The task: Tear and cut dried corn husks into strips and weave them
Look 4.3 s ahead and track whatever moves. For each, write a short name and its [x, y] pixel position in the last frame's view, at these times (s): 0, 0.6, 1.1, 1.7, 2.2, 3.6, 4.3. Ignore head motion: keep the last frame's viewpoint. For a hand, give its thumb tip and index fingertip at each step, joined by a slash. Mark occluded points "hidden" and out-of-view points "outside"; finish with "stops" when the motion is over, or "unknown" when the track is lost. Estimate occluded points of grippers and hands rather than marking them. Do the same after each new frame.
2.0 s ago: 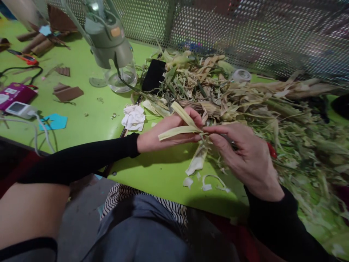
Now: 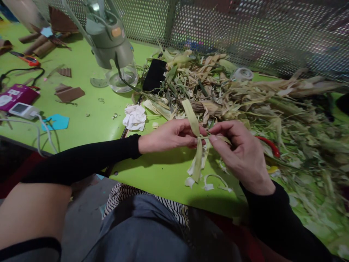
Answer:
woven pale corn husk strips: [200, 137] [201, 132] [210, 126] [237, 155] [243, 183] [223, 181] [202, 163]
left hand: [201, 142]/[210, 136] [204, 134]/[203, 131] [194, 126]/[204, 123] [234, 162]/[232, 153] [250, 195]/[242, 178] [227, 189]/[219, 182] [202, 162]/[200, 156]
right hand: [207, 136]/[209, 133] [211, 130]/[215, 130] [213, 128]/[209, 129] [242, 158]/[237, 164] [246, 188]/[235, 184] [228, 192]/[225, 193] [211, 173]/[204, 167]

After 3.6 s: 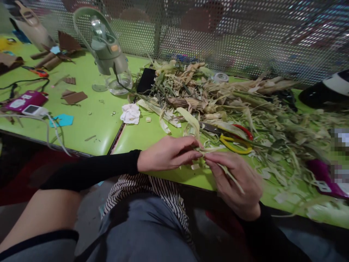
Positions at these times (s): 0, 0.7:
woven pale corn husk strips: [201, 151] [186, 142]
left hand: [203, 155]/[200, 154] [187, 141]/[185, 139]
right hand: [206, 159]/[200, 156] [191, 145]/[189, 147]

